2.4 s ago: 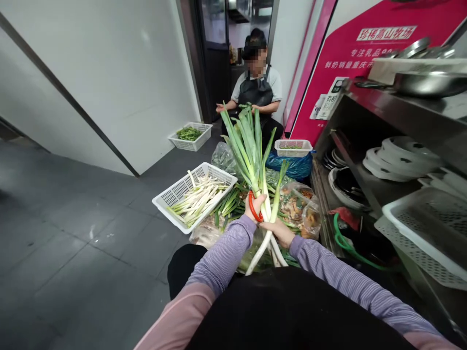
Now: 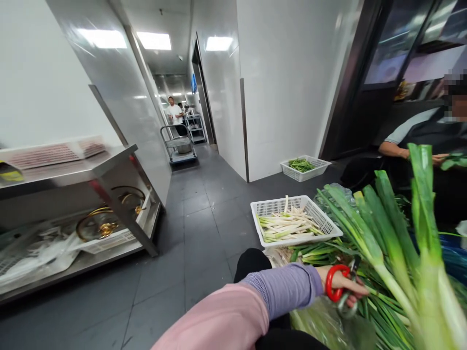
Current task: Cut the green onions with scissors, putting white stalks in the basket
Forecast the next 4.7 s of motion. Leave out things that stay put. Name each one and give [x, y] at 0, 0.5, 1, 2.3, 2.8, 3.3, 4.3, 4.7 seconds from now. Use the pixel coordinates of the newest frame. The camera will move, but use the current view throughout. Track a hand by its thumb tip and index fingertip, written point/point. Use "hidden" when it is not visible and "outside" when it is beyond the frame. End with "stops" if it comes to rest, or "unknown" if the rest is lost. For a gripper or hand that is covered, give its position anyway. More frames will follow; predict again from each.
red-handled scissors: [344, 284] [333, 280] [358, 287] [358, 282] [356, 270] [346, 269] [356, 274] [355, 264]
bunch of green onions: hidden [443, 311] [460, 328] hidden outside [460, 333] outside outside
left hand: [375, 295]/[365, 296] [328, 294]/[344, 290] [355, 300]/[367, 302] [370, 288]/[376, 294] [348, 280]/[361, 286] [344, 281]/[358, 278] [357, 283]/[367, 285] [348, 272]/[356, 276]

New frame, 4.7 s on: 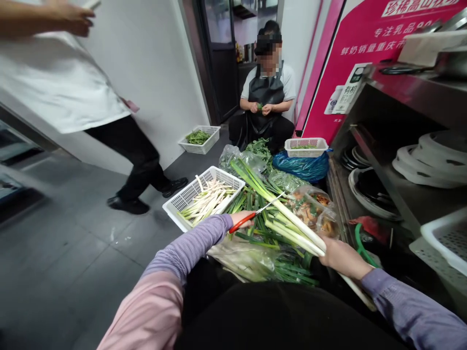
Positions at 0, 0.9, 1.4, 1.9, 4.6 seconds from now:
red-handled scissors: [252, 216] [231, 239] [203, 229] [206, 226] [240, 230]
bunch of green onions: [303, 233] [269, 224] [199, 185] hidden hidden
left hand: [250, 226]/[255, 224] [237, 237]/[236, 227] [210, 225]/[210, 221] [215, 225]/[215, 219] [249, 230]/[246, 228]
right hand: [324, 256]/[312, 237] [267, 231]/[270, 231] [206, 189]/[197, 180] [278, 248]/[279, 249] unknown

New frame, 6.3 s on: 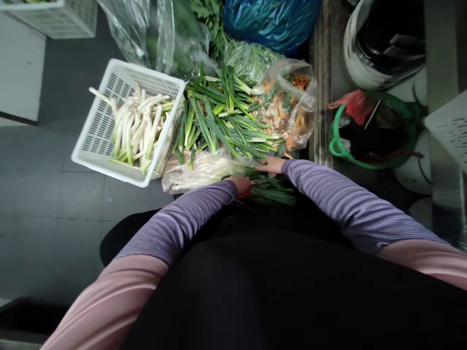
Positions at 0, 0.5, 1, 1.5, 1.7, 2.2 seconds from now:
red-handled scissors: [244, 189] [219, 200] [190, 187] [179, 176] [174, 172] [176, 173]
left hand: [249, 183]/[246, 182] [225, 200]/[227, 194] [187, 190]/[191, 179] [182, 179]/[187, 171] [178, 176]/[182, 168] [178, 176]/[183, 169]
right hand: [250, 171]/[262, 175] [281, 160]/[276, 157] [265, 167]/[263, 169] [213, 152]/[207, 134] [202, 137]/[196, 133] [243, 162]/[238, 158]

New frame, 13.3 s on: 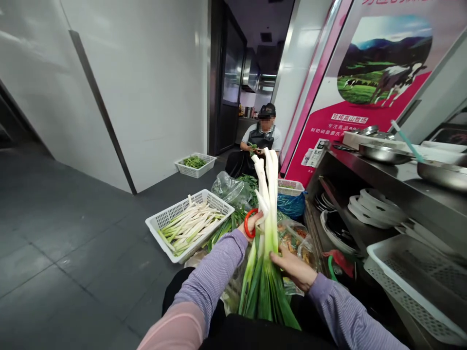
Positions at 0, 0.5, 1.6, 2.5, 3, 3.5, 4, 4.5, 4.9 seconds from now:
red-handled scissors: [252, 222] [281, 225] [255, 190] [264, 193] [295, 218] [300, 233] [313, 251] [309, 248] [314, 246]
bunch of thick green onions: [266, 238] [300, 237] [312, 203] [328, 206] [314, 230] [338, 256] [345, 258] [344, 252] [348, 246]
left hand: [266, 209]/[274, 216] [305, 221]/[303, 218] [266, 190]/[259, 184] [271, 198]/[269, 190] [316, 231]/[308, 218] [327, 246]/[309, 233] [343, 275]/[322, 247] [337, 275]/[344, 263] [343, 270]/[351, 265]
right hand: [267, 248]/[265, 237] [303, 196]/[300, 192] [316, 171]/[325, 165] [335, 183]/[344, 183] [326, 204]/[324, 198] [356, 228]/[350, 215] [356, 239]/[343, 222] [356, 239]/[341, 217] [372, 238]/[351, 209]

